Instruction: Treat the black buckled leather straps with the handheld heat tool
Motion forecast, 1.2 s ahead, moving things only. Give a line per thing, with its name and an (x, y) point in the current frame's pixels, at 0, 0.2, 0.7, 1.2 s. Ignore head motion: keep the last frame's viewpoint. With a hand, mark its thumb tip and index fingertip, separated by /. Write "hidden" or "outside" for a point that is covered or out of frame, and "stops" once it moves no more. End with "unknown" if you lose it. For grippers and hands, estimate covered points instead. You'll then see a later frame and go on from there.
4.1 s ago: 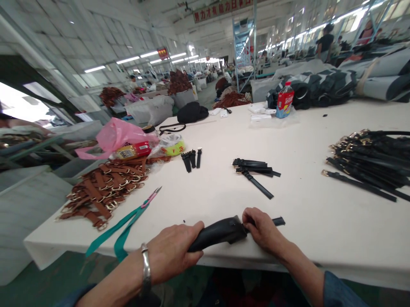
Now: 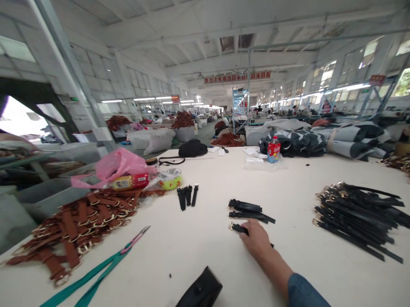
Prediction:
black handheld heat tool: hidden hidden (208, 294) (217, 286)
black buckled leather strap: (250, 235) (253, 269) (259, 275) (264, 275)
right hand: (245, 235)/(242, 232) (252, 275)/(242, 271) (259, 288)/(249, 280) (259, 289)/(250, 279)

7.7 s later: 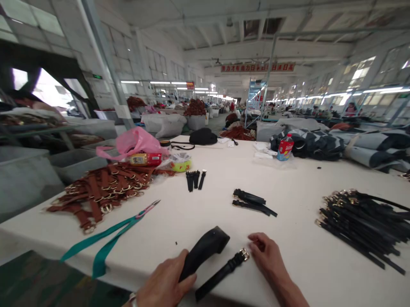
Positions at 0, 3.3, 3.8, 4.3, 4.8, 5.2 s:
black handheld heat tool: (202, 252) hidden hidden (201, 276) stops
black buckled leather strap: (250, 207) (244, 232) (249, 263) stops
right hand: (251, 248)/(248, 244) (243, 231)/(237, 231) (243, 271)/(238, 264) (249, 269)/(241, 263) (242, 266)/(236, 265) (243, 260)/(242, 265)

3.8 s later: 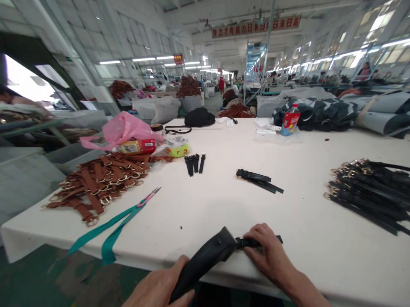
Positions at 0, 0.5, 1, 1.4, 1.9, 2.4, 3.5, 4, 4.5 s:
black handheld heat tool: hidden (208, 258) (208, 255) (206, 256) (220, 245) (205, 258) (216, 254) (223, 248) (221, 256)
black buckled leather strap: (256, 242) (259, 241) (259, 240) (259, 241) (261, 241) (260, 240) (265, 240) stops
right hand: (249, 249)/(244, 243) (255, 247)/(247, 242) (249, 245)/(243, 244) (249, 239)/(249, 244) (252, 238)/(247, 239) (251, 246)/(240, 239) (253, 243)/(245, 239) stops

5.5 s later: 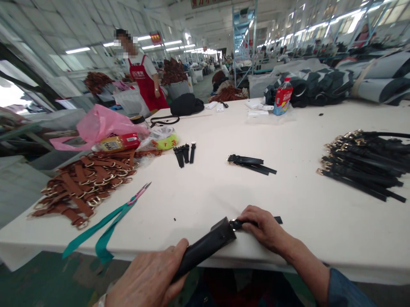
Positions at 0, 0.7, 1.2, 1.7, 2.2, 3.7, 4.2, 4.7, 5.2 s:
black handheld heat tool: (204, 248) (216, 235) (205, 239) (192, 228) (190, 235) (221, 229) (217, 234) (215, 232) (223, 235)
black buckled leather strap: (255, 223) (258, 223) (256, 224) (255, 226) (235, 244) (231, 237) (233, 235) (228, 236) (233, 237)
left hand: (185, 270)/(193, 247) (194, 257)/(198, 239) (188, 259)/(190, 245) (180, 254)/(176, 247) (178, 263)/(174, 258) (210, 253)/(206, 240) (207, 254)/(202, 246) (208, 251)/(202, 243) (209, 260)/(205, 243)
right hand: (245, 225)/(238, 223) (247, 225)/(240, 225) (247, 227)/(240, 224) (246, 231)/(239, 225) (244, 222)/(244, 222) (253, 217)/(246, 219) stops

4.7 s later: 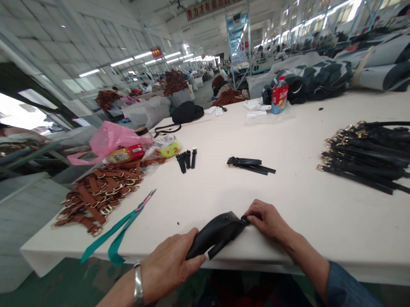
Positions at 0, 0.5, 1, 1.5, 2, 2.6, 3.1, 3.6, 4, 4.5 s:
black handheld heat tool: (213, 234) (221, 236) (201, 251) (207, 227) (192, 237) (189, 243) (183, 240) (197, 249) (199, 246) (209, 234)
black buckled leather strap: (227, 238) (233, 238) (232, 234) (230, 239) (237, 233) (239, 222) (237, 222) (242, 221) (245, 220) (249, 218)
left hand: (206, 252)/(201, 245) (207, 261)/(205, 245) (186, 279)/(187, 264) (199, 250)/(194, 250) (182, 265)/(179, 262) (178, 269)/(177, 265) (171, 267)/(173, 258) (180, 280)/(183, 251) (181, 274)/(185, 248) (192, 257)/(195, 239)
right hand: (252, 218)/(246, 220) (251, 217)/(246, 220) (251, 218)/(245, 220) (252, 218)/(252, 218) (238, 218)/(241, 216) (250, 234)/(238, 230) (220, 236)/(228, 228) (237, 230)/(231, 225) (249, 226)/(238, 216) (252, 226)/(242, 214)

